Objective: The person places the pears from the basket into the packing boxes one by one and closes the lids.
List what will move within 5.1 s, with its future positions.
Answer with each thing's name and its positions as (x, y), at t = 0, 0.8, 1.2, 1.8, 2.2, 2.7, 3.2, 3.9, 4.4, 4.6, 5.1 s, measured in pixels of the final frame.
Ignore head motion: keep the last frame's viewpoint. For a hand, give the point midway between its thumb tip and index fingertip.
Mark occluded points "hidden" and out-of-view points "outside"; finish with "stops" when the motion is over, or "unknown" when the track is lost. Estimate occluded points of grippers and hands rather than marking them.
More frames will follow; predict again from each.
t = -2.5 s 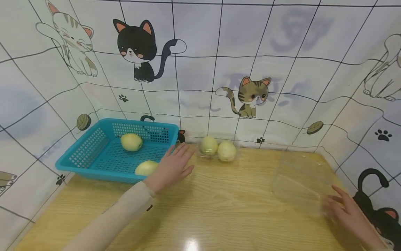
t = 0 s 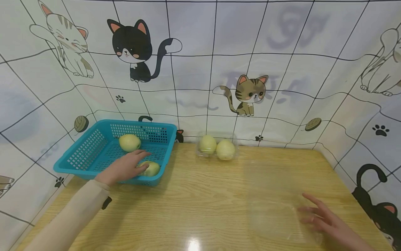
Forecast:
yellow pear: (150, 169) (150, 169) (150, 169) (150, 169) (150, 169) (149, 169) (147, 164) (145, 160) (144, 158) stops
clear plastic clamshell box: (276, 202) (262, 208) (252, 209) (247, 209) (247, 209) (247, 209) (242, 209) (232, 207) (225, 205) (222, 204) (219, 200)
left hand: (152, 160) (152, 164) (153, 166) (158, 167) (158, 170) (157, 168) (155, 163) (154, 156) (152, 152) stops
right hand: (308, 203) (294, 208) (285, 209) (281, 209) (280, 209) (280, 209) (277, 211) (264, 210) (257, 207) (254, 205) (249, 202)

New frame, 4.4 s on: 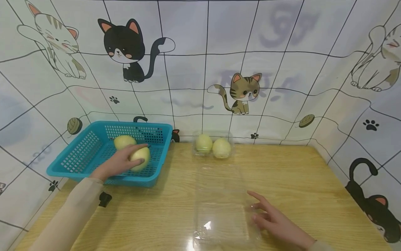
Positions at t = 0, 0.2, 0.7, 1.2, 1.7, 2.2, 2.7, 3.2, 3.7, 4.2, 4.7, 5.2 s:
yellow pear: (140, 158) (138, 158) (138, 157) (140, 154) (144, 153) (151, 154) (155, 156) (158, 156) (164, 157) (175, 161) (187, 169) (196, 178)
clear plastic clamshell box: (222, 203) (219, 202) (215, 198) stops
left hand: (148, 153) (147, 151) (147, 151) (149, 148) (153, 148) (161, 149) (165, 152) (168, 151) (175, 153) (186, 156) (199, 166) (208, 175)
right hand: (253, 204) (250, 202) (245, 199) (243, 199) stops

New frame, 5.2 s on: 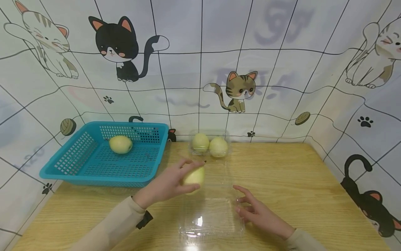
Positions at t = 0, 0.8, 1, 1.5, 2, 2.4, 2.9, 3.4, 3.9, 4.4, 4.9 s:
yellow pear: (192, 178) (204, 192) (206, 196) (212, 206) (218, 213) stops
left hand: (204, 175) (216, 185) (219, 189) (223, 199) (228, 203) (230, 203) (229, 203) (226, 202) (224, 207) stops

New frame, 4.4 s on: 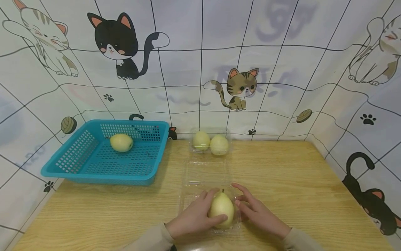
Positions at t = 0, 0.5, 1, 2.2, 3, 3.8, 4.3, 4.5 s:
left hand: (226, 204) (226, 206) (224, 204) (193, 167) (175, 151) (160, 135) (150, 128) (147, 126)

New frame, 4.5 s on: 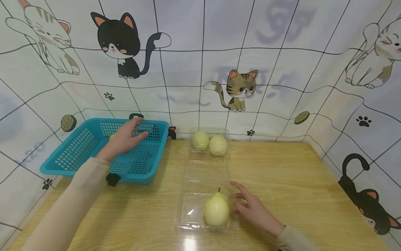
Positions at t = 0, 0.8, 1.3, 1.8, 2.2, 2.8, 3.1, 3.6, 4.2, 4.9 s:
yellow pear: (117, 140) (117, 140) (117, 140) (117, 140) (117, 140) (117, 140) (121, 142) (122, 142) (124, 142) (126, 143)
left hand: (148, 125) (135, 122) (126, 120) (119, 122) (117, 124) (124, 131) (125, 135) (127, 138) (127, 138) (130, 141)

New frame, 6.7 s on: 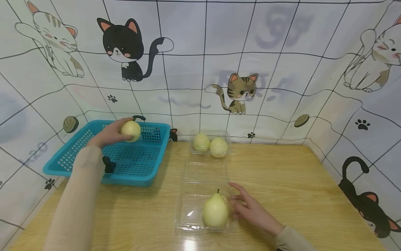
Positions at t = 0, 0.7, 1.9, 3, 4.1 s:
yellow pear: (131, 131) (130, 129) (143, 134) (157, 142) (164, 147)
left hand: (135, 128) (136, 125) (148, 131) (161, 139) (169, 146)

